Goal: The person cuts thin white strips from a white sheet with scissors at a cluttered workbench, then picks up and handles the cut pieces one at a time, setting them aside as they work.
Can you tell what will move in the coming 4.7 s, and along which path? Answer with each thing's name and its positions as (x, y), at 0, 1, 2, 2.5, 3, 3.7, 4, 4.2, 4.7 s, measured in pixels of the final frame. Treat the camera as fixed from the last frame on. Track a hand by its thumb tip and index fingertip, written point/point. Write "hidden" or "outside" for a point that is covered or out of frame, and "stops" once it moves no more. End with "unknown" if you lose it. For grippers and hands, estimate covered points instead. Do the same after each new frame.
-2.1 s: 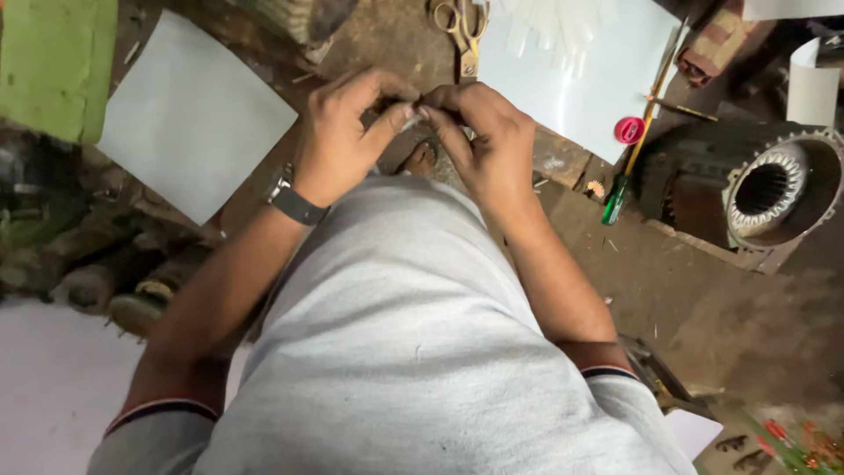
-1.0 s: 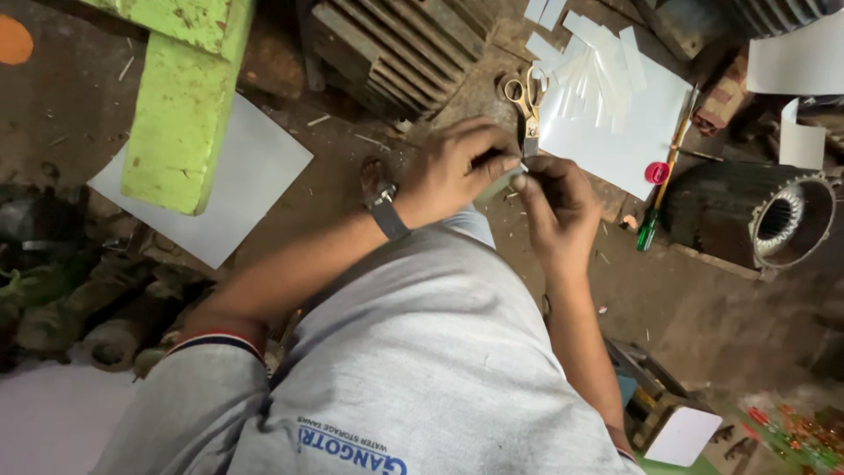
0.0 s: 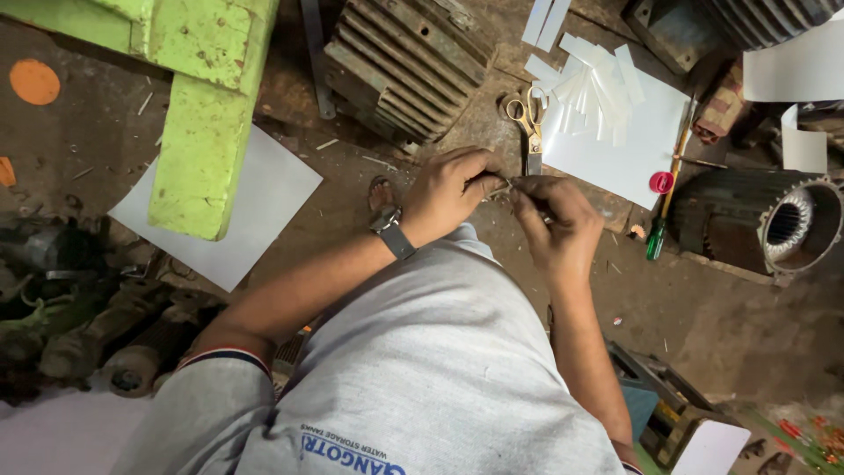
brass-handled scissors: (533, 139) (533, 139) (510, 158) (499, 169) (519, 191) (540, 170) (512, 166) (509, 174) (537, 149)
thin white strip: (504, 187) (520, 203) (468, 138) (468, 138) (489, 153) (458, 132) (474, 148) (476, 151) (469, 147)
left hand: (497, 180)/(496, 170) (517, 198)/(506, 185) (489, 169)/(502, 146) (480, 175)/(493, 154) (502, 191)/(515, 189) (518, 141)/(515, 140) (495, 180)/(508, 158) (491, 185)/(506, 161) (497, 177)/(511, 169)
right hand: (517, 195)/(524, 190) (521, 208)/(531, 206) (503, 152)/(510, 134) (504, 160)/(506, 142) (503, 159)/(495, 160) (525, 150)/(536, 153) (500, 155)/(514, 148) (496, 168)/(504, 155) (526, 142)/(542, 131)

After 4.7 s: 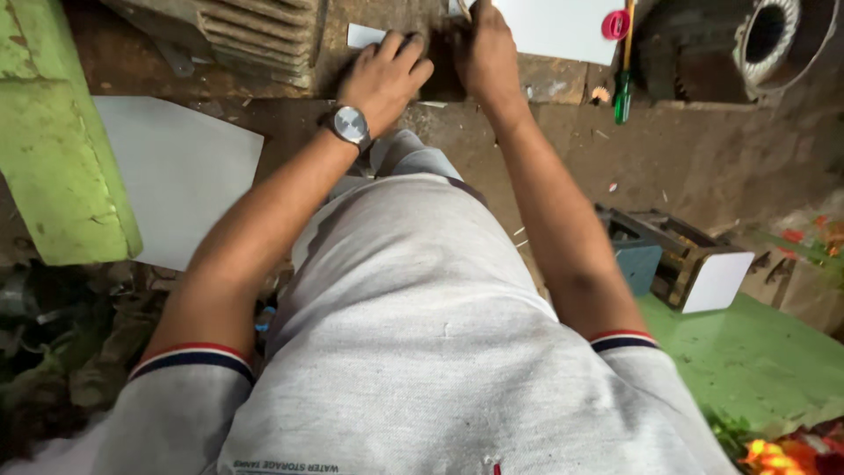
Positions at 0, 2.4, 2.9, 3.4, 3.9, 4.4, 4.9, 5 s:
brass-handled scissors: (464, 16) (482, 32) stops
brown finned motor housing: (237, 29) (313, 49) (305, 47) (309, 11) outside outside outside outside
right hand: (447, 10)/outside (322, 15)/(346, 4) outside outside outside outside outside outside

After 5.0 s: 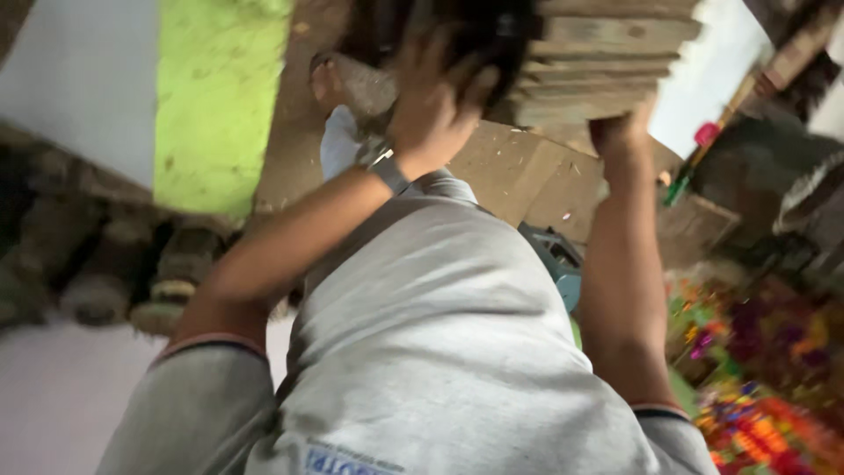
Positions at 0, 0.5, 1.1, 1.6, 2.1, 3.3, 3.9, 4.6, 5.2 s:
brown finned motor housing: (580, 55) (637, 68) (640, 102) stops
thin white strip: hidden hidden hidden hidden (701, 58) (689, 124) (678, 125) (629, 137) (620, 163)
left hand: (504, 66)/(498, 19) (541, 12)/outside outside (578, 156)/(566, 132) (628, 167)/(629, 148) (686, 129)/(693, 113) (684, 141)/(678, 119) (612, 141)/(630, 119) (608, 158)/(614, 149)
right hand: (650, 38)/(616, 25) (617, 79)/(585, 63) (694, 45)/(731, 32) (678, 44)/(702, 29) (722, 72)/(729, 55) (697, 123)/(704, 120) (681, 125)/(683, 118) (641, 143)/(652, 135) (625, 171)/(639, 176)

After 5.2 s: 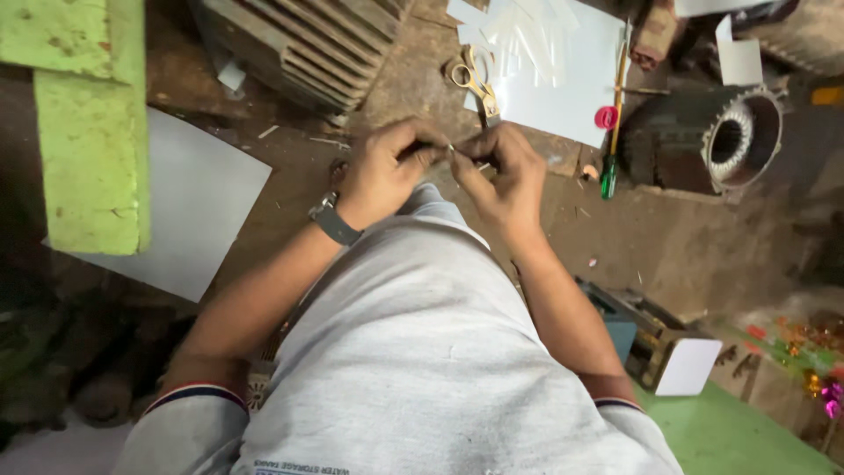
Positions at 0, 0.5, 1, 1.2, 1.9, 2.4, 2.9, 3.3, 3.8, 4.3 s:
brass-handled scissors: (485, 100) (485, 100) (488, 96) (484, 100) (454, 127) (480, 151) (507, 140) (477, 117) (468, 115) (480, 97)
thin white strip: (448, 149) (448, 159) (398, 75) (413, 93) (413, 94) (449, 110) (460, 139) (423, 101) (419, 102) (412, 96)
left hand: (438, 148)/(439, 138) (455, 143)/(444, 131) (459, 93)/(460, 90) (443, 125)/(451, 104) (436, 136)/(448, 111) (459, 158)/(469, 151) (473, 104)/(466, 94) (451, 135)/(457, 111) (440, 143)/(453, 110) (443, 135)/(455, 124)
right hand: (455, 155)/(470, 156) (464, 154)/(471, 148) (479, 99)/(495, 60) (471, 92)/(479, 70) (463, 117)/(463, 90) (460, 114)/(457, 120) (473, 115)/(482, 114) (464, 116)/(476, 101) (455, 115)/(467, 108) (465, 91)/(482, 84)

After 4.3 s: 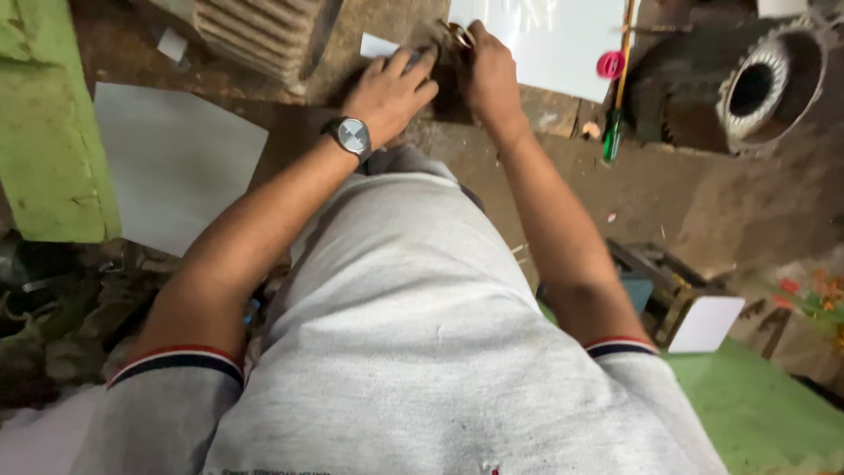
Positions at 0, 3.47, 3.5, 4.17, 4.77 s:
brown finned motor housing: (257, 33) (264, 30) (265, 28) outside outside
right hand: (446, 37)/(464, 28) (317, 28)/(329, 0) (315, 29)/outside unknown

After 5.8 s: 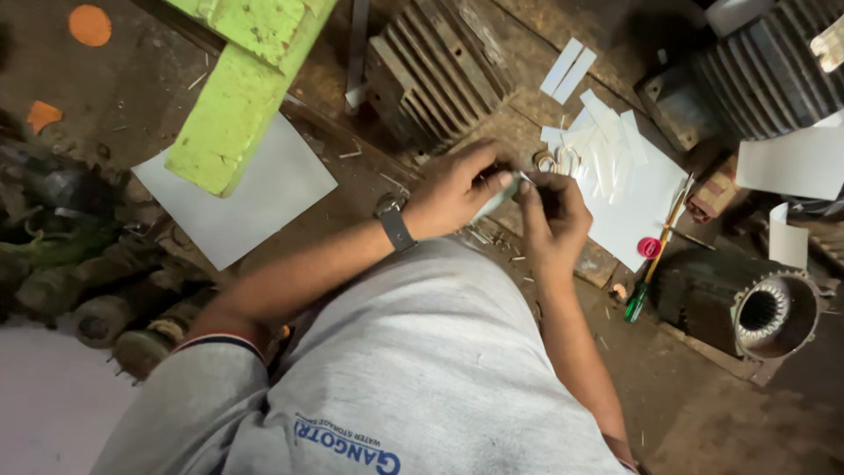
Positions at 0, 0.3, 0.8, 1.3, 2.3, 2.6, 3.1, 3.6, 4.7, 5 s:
brass-handled scissors: (557, 172) (557, 172) (557, 172) (557, 172) (557, 172) (561, 194) (521, 209) (524, 204) (538, 210) (521, 202)
thin white strip: (497, 197) (508, 188) (499, 204) (489, 197) (510, 219) (546, 171) (489, 177) (488, 178) (489, 169) (489, 166)
left hand: (510, 180)/(512, 162) (508, 180)/(506, 166) (494, 208)/(505, 168) (485, 194)/(491, 181) (513, 208)/(510, 199) (544, 186)/(543, 179) (494, 212)/(514, 197) (493, 216)/(508, 206) (513, 181)/(513, 177) (491, 204)/(506, 191)
right hand: (527, 184)/(533, 182) (520, 192)/(525, 188) (512, 208)/(520, 201) (499, 213)/(505, 204) (513, 228)/(521, 226) (542, 197)/(562, 193) (521, 207)/(530, 195) (528, 205)/(534, 193) (525, 193)/(555, 187) (513, 197)/(530, 191)

